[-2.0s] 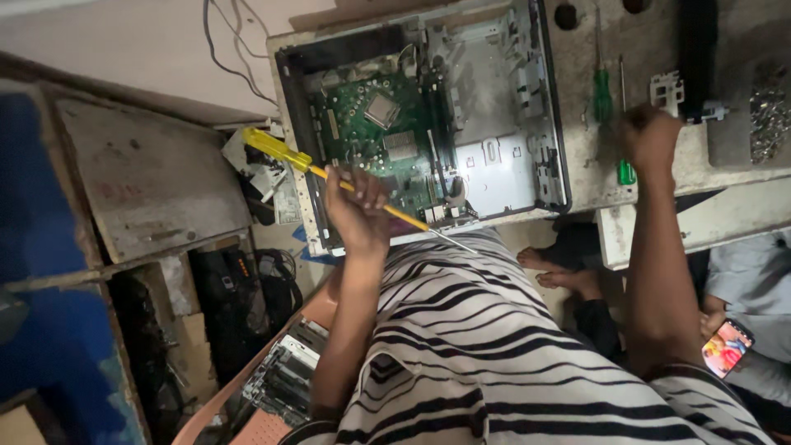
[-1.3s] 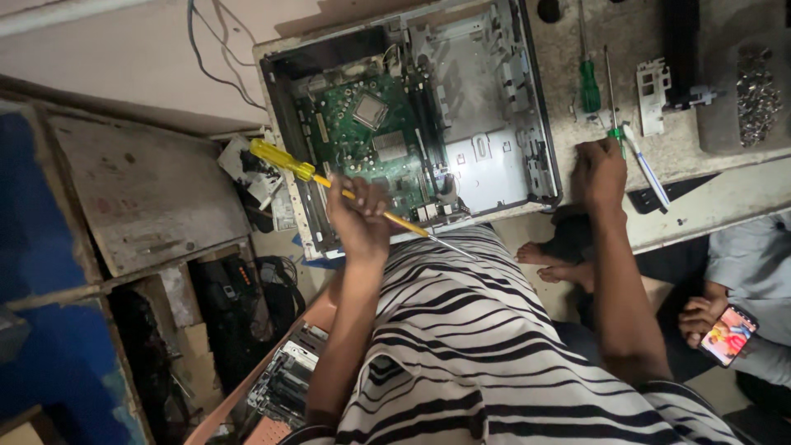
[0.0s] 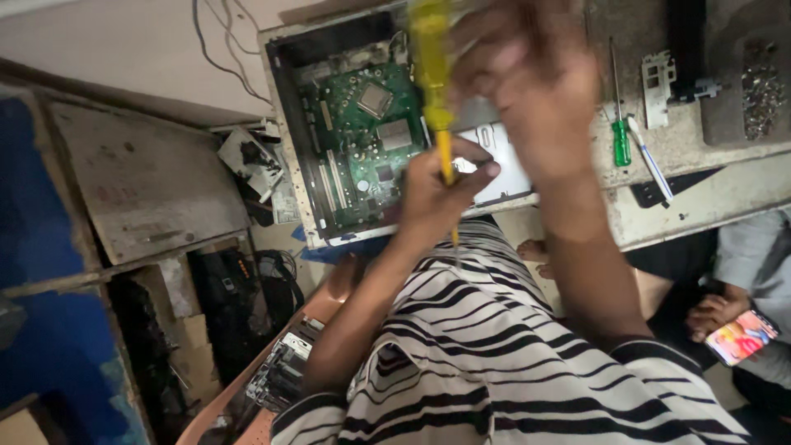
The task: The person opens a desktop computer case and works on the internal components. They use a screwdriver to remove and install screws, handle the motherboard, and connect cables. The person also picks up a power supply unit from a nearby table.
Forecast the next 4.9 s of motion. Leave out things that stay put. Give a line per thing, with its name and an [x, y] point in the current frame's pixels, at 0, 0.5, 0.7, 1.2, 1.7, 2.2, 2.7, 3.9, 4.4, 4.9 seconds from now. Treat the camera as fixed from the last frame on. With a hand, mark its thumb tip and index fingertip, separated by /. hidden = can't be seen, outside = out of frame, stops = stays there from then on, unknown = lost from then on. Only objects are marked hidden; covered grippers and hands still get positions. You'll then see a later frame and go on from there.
long yellow screwdriver: [442, 138] [571, 138] [667, 123] [650, 138] [652, 137] [626, 101] [657, 58] outside outside outside
small metal screw: hidden hidden hidden [414, 154] [416, 151] [391, 141] [412, 85] hidden hidden hidden
left hand: [490, 170]/[483, 163] [526, 191]/[514, 178] [456, 161]/[454, 153] [415, 158]/[410, 143] [415, 157]/[413, 146] [395, 149]/[390, 136] [410, 124]/[401, 100] [425, 82]/[401, 40] [430, 83]/[400, 39] [432, 81]/[400, 41]
right hand: [490, 73]/[483, 37] [746, 24]/[698, 19] outside/[790, 40] outside outside outside/[769, 77] outside outside outside outside

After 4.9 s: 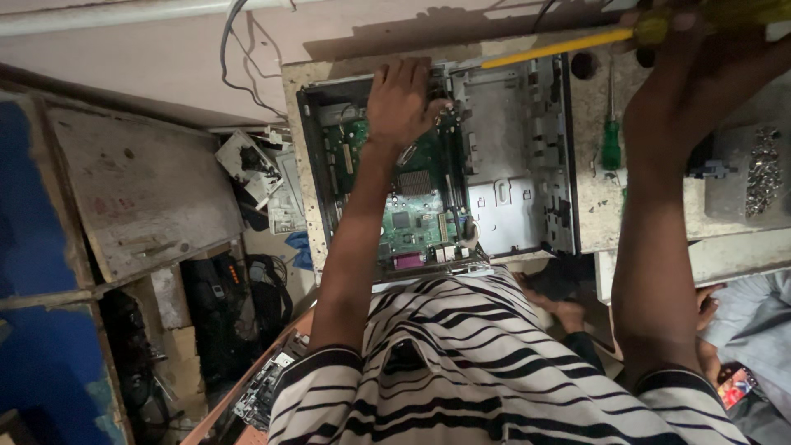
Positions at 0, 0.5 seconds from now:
right hand: [675, 35]/outside [675, 44]/[790, 13]

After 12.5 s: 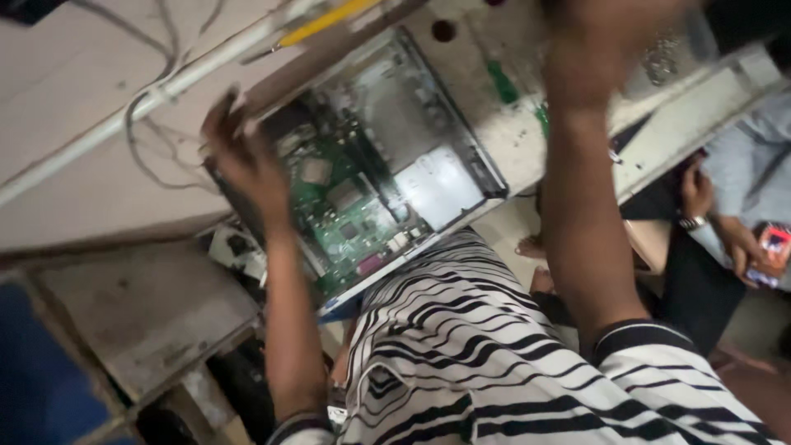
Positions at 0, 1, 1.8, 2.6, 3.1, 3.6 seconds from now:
long yellow screwdriver: [346, 10] [578, 98] hidden hidden hidden hidden
left hand: [249, 129]/[224, 108] [247, 243]/[239, 237] [374, 296]/[365, 291] [165, 389]/[147, 406] [122, 394]/[116, 416] [131, 388]/[121, 412]
right hand: [688, 7]/outside [627, 121]/[635, 128] [579, 55]/[582, 59] [193, 228]/[188, 229] outside outside

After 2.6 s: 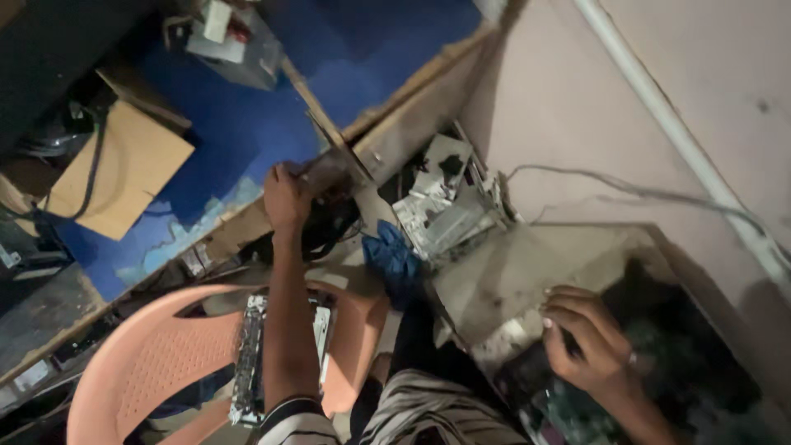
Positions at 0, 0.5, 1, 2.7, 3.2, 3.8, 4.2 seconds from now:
small dark container: hidden hidden hidden hidden hidden outside [474, 17]
left hand: [308, 173]/[290, 156] [294, 117]/[270, 110] [300, 124]/[273, 113] [294, 116]/[267, 104] [290, 114]/[268, 111] [288, 120]/[262, 111] [260, 115]/[228, 111]
right hand: [549, 310]/[548, 307] [428, 76]/[419, 64] outside unknown

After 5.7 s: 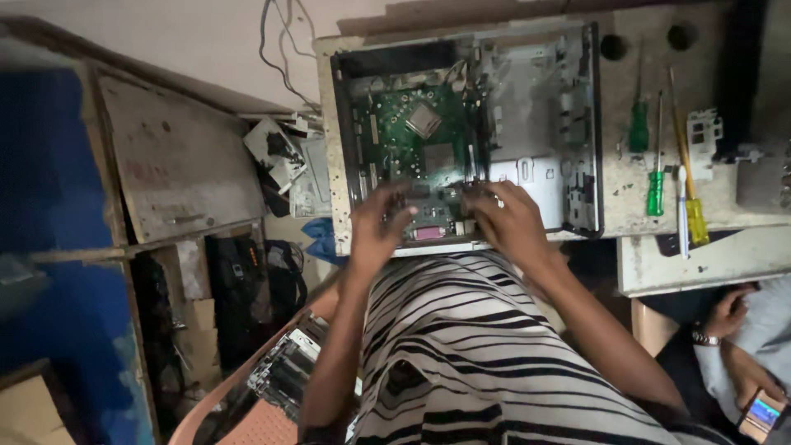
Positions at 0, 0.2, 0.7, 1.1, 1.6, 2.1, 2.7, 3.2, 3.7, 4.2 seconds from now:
small dark container: [455, 195] hidden hidden hidden hidden hidden [576, 193] [575, 223] [577, 227] [585, 235]
left hand: [412, 208]/[404, 187] [401, 173]/[396, 155] [372, 152]/[371, 130] [443, 198]/[446, 172] [456, 196]/[438, 154] [455, 197]/[442, 158] [442, 184]/[438, 149] [419, 159]/[434, 145] [418, 151]/[430, 137] [427, 148]/[436, 140]
right hand: [476, 211]/[468, 198] [462, 171]/[457, 161] [462, 160]/[460, 147] [463, 164]/[462, 147] [465, 161]/[461, 147] [471, 159]/[461, 143] [563, 184]/[571, 172] [565, 215]/[569, 206] [568, 222]/[571, 213] [573, 224]/[578, 216]

